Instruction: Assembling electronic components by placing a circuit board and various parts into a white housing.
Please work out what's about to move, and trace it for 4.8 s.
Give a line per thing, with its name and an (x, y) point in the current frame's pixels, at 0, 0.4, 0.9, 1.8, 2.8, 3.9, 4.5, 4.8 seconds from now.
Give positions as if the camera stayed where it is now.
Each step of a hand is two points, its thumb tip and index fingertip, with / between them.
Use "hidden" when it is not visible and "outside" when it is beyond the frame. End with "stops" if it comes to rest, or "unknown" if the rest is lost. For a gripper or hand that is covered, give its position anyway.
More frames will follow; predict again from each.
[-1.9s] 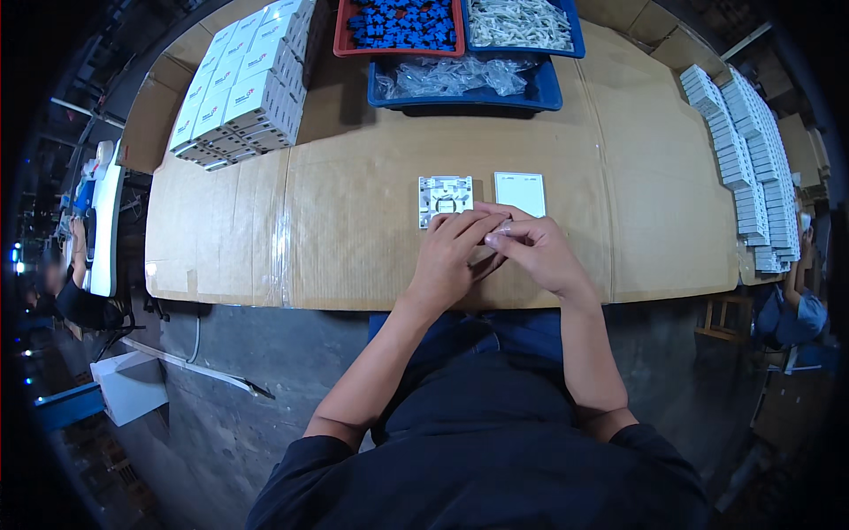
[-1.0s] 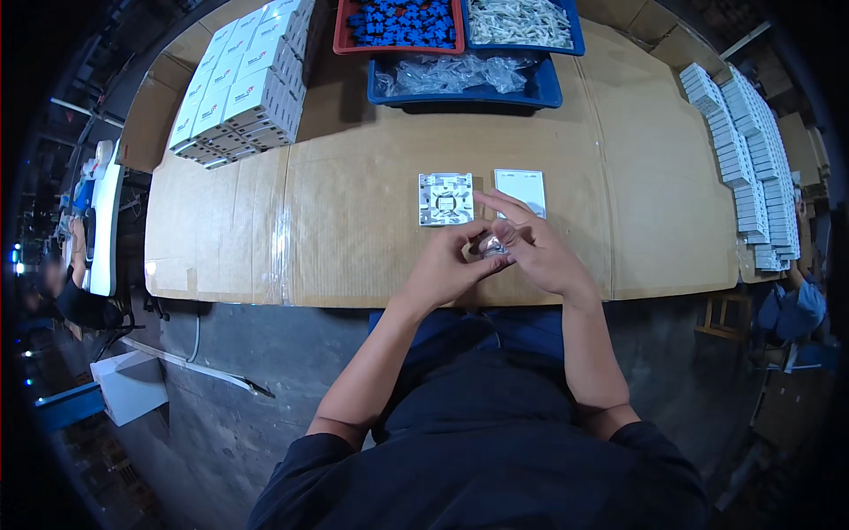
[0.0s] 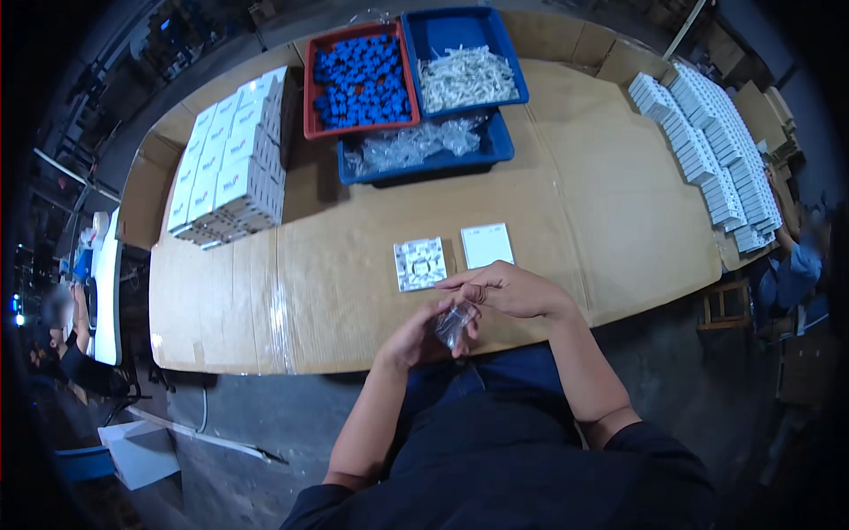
small clear plastic bag: (454, 325) (444, 321) (450, 322) (449, 306) (479, 308) (481, 304) (486, 308) (488, 310)
small white plastic stick: hidden hidden hidden (490, 92) (481, 287) hidden hidden hidden
left hand: (442, 295)/(470, 314) (427, 292)/(465, 316) (434, 293)/(472, 314) (428, 278)/(471, 287) (467, 279)/(494, 290) (464, 274)/(503, 296) (474, 280)/(506, 299) (476, 283)/(506, 301)
right hand: (459, 288)/(441, 291) (494, 105)/(494, 101) (474, 42)/(472, 43) (491, 82)/(483, 78) (486, 289)/(479, 291) (490, 146)/(485, 150) (490, 55)/(494, 51) (495, 52)/(498, 50)

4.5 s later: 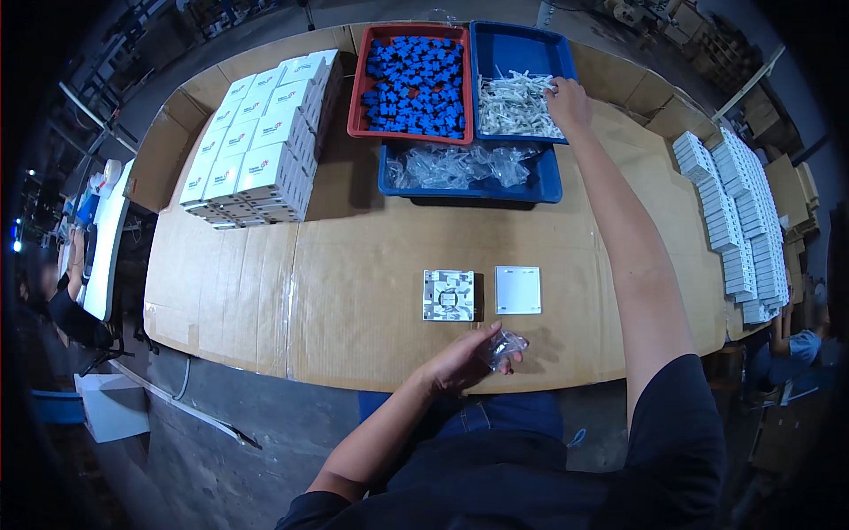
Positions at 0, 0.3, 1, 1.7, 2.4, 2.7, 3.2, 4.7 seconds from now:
small white plastic stick: (550, 87) (562, 89) (533, 302) (502, 338) hidden hidden hidden hidden
left hand: (497, 321)/(523, 343) (498, 324)/(523, 346) (492, 313)/(520, 333) (496, 316)/(518, 330) (495, 314)/(514, 326) (493, 314)/(513, 326) (493, 314)/(514, 324) (501, 322)/(522, 334)
right hand: (548, 87)/(552, 83) (554, 85)/(555, 84) (541, 298)/(538, 288) (511, 338)/(506, 341) (502, 324)/(488, 329) (502, 327)/(488, 333) (502, 326)/(492, 330) (505, 349)/(491, 348)

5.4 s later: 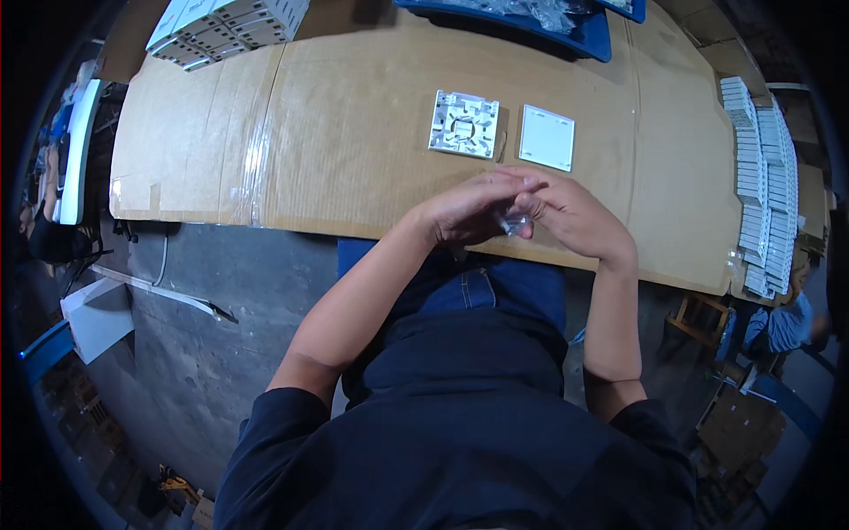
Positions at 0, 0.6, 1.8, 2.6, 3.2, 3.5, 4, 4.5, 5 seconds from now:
small clear plastic bag: (513, 219) (521, 209) (521, 210) (521, 212) (527, 210) (516, 213) (523, 199) (527, 204) (523, 211)
small white plastic stick: hidden hidden hidden hidden outside outside (571, 163) (541, 186) hidden
left hand: (530, 177)/(544, 197) (529, 173)/(553, 208) (529, 176)/(551, 210) (529, 177)/(549, 210) (534, 178)/(554, 211) (524, 178)/(547, 211) (523, 162)/(551, 194) (527, 164)/(549, 196) (530, 175)/(546, 204)
right hand: (518, 196)/(509, 207) (611, 47)/(607, 47) outside outside outside outside (567, 162)/(568, 156) (551, 182)/(551, 176) (545, 206)/(537, 200)

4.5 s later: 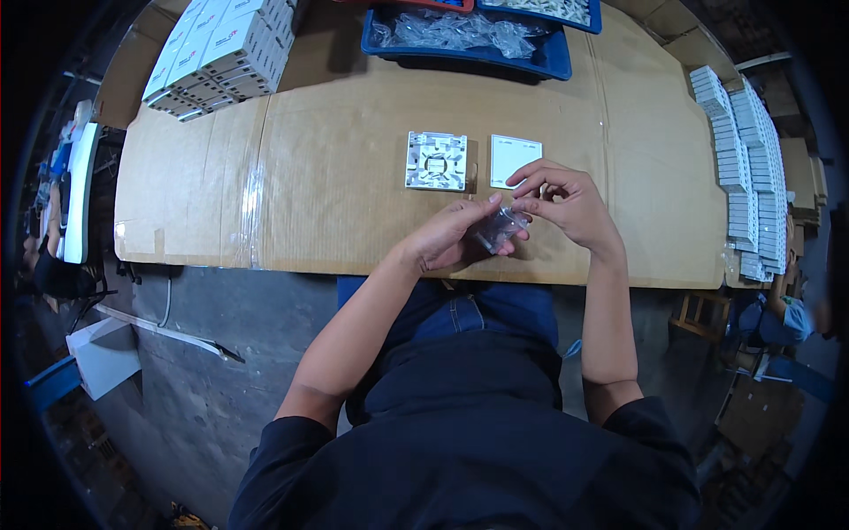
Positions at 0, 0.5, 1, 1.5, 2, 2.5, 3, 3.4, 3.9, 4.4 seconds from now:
small clear plastic bag: (500, 228) (497, 235) (497, 239) (491, 248) (491, 244) (496, 237) (495, 235) (495, 232) stops
left hand: (495, 190)/(521, 217) (499, 201)/(519, 226) (496, 198)/(519, 228) (500, 206)/(516, 237) (502, 205)/(512, 237) (500, 202)/(512, 232) (497, 201)/(513, 228) (497, 196)/(516, 221) stops
right hand: (520, 205)/(519, 198) (516, 228)/(508, 223) (515, 231)/(505, 223) (505, 235)/(498, 232) (501, 231)/(506, 255) (508, 236)/(508, 240) (504, 234)/(501, 233) (504, 228)/(498, 228) (560, 121)/(557, 117) (559, 3)/outside

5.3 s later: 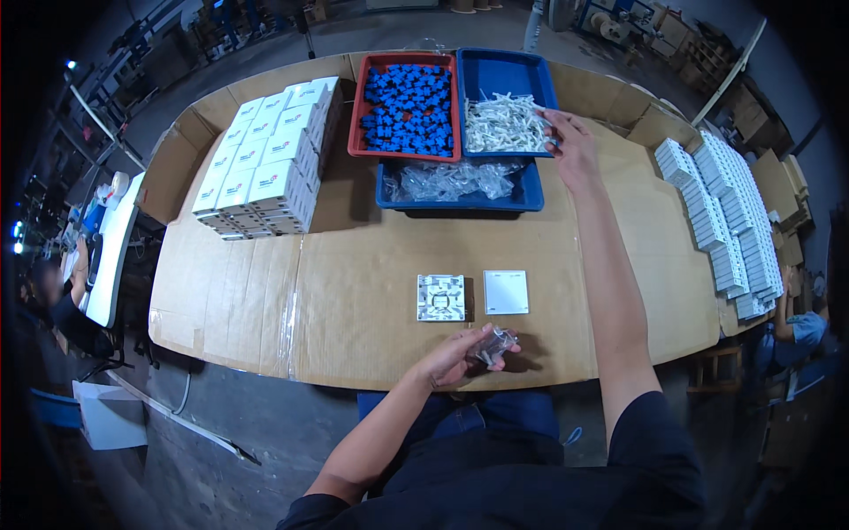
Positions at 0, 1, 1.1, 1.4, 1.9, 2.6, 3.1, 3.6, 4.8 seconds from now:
small clear plastic bag: (494, 346) (498, 332) (499, 333) (498, 337) (515, 313) (503, 301) (494, 296) (479, 320) (486, 321)
small white plastic stick: (541, 114) (505, 322) (505, 325) hidden hidden hidden hidden hidden hidden
left hand: (489, 324)/(513, 335) (492, 306)/(513, 315) (493, 308)/(514, 316) (491, 309)/(511, 316) (488, 324)/(504, 314) (488, 306)/(487, 291) (464, 302)/(477, 302) (473, 301)/(501, 311) (490, 326)/(501, 299)
right hand: (552, 113)/(546, 116) (516, 323)/(509, 313) (516, 326)/(509, 316) (512, 334)/(504, 331) (528, 327)/(518, 319) (532, 289)/(525, 278) (516, 277)/(514, 275) (490, 310)/(484, 308) (526, 206)/(522, 205)

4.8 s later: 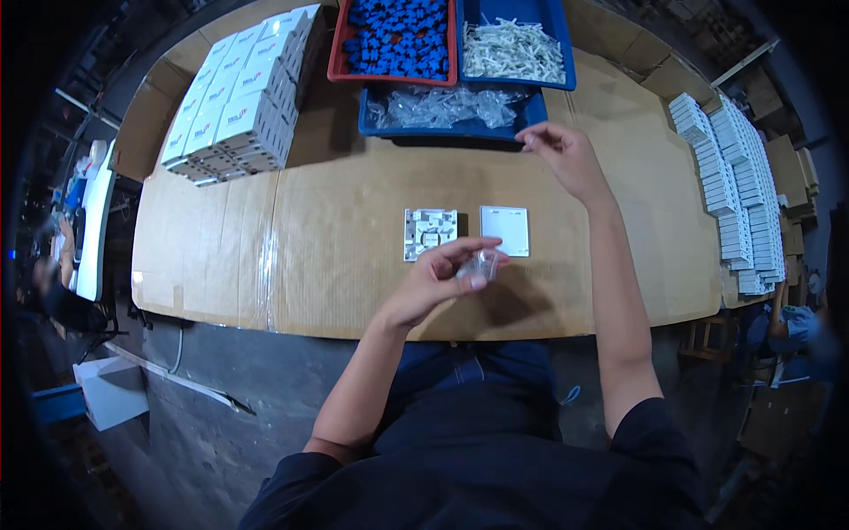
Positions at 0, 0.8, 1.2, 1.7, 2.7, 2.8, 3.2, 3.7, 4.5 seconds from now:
small clear plastic bag: (478, 268) (457, 263) (448, 262) (461, 257) (461, 272) (462, 271) (475, 272) (467, 271) (463, 255)
small white plastic stick: hidden (563, 58) (567, 100) (482, 232) (468, 262) hidden hidden hidden hidden
left hand: (482, 274)/(495, 243) (434, 242)/(474, 235) (416, 229)/(469, 230) (429, 226)/(474, 230) (448, 240)/(477, 236) (454, 241)/(478, 236) (461, 251)/(473, 250) (455, 250)/(464, 246) (460, 254)/(461, 244)
right hand: (526, 139)/(520, 137) (552, 55)/(553, 52) (583, 109)/(571, 105) (509, 227)/(503, 219) (480, 265)/(476, 257) (481, 263)/(478, 256) (484, 258)/(485, 251) (477, 269)/(474, 261) (484, 258)/(483, 255)

